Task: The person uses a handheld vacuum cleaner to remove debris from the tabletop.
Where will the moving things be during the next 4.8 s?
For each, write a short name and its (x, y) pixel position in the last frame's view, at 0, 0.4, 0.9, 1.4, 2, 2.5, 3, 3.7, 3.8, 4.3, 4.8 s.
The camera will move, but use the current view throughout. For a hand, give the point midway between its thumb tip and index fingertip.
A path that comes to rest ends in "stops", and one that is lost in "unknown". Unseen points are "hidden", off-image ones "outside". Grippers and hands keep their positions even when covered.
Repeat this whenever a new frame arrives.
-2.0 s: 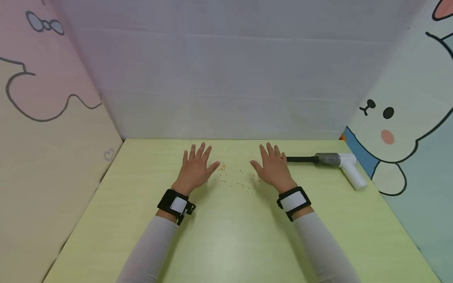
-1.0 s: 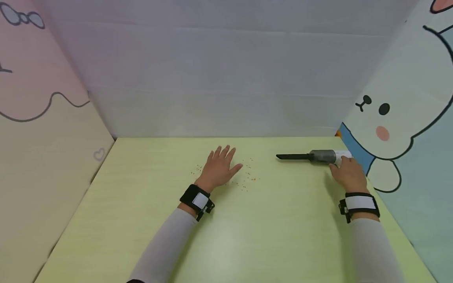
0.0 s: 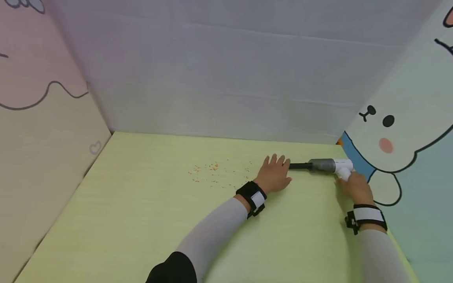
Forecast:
white and gray handheld vacuum cleaner: (324, 165) (327, 169) (334, 181) (328, 183) (319, 181) (313, 180) (311, 182) (306, 187) stops
left hand: (289, 170) (299, 171) (303, 181) (299, 185) (291, 184) (286, 183) (283, 186) (279, 190) stops
right hand: (346, 180) (349, 184) (359, 200) (353, 202) (345, 198) (339, 197) (336, 199) (334, 204) stops

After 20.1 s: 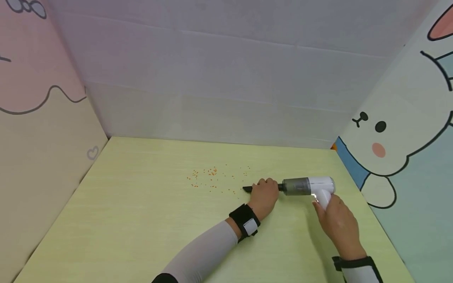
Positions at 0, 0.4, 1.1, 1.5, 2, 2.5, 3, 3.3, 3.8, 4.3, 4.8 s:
white and gray handheld vacuum cleaner: (298, 186) (295, 186) (293, 186) (291, 186) (293, 187) (297, 186) (299, 182) (298, 180) (298, 180) (301, 178) (299, 176)
left hand: (271, 188) (269, 188) (266, 188) (265, 189) (266, 190) (270, 188) (272, 183) (271, 182) (273, 181) (275, 179) (273, 176)
right hand: (323, 205) (321, 204) (318, 204) (317, 203) (318, 205) (323, 205) (323, 202) (322, 200) (323, 199) (324, 197) (323, 194)

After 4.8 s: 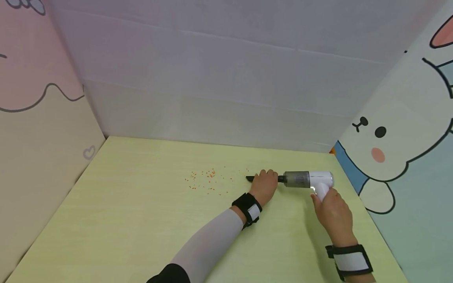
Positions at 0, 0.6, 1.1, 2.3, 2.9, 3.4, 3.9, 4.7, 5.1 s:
white and gray handheld vacuum cleaner: (298, 179) (297, 178) (300, 179) (300, 175) (299, 173) (296, 172) (293, 171) (290, 171) (295, 173)
left hand: (272, 180) (272, 178) (274, 179) (275, 176) (273, 174) (271, 173) (268, 172) (266, 172) (269, 173)
right hand: (322, 199) (320, 197) (323, 199) (322, 195) (320, 192) (317, 191) (314, 190) (312, 190) (316, 191)

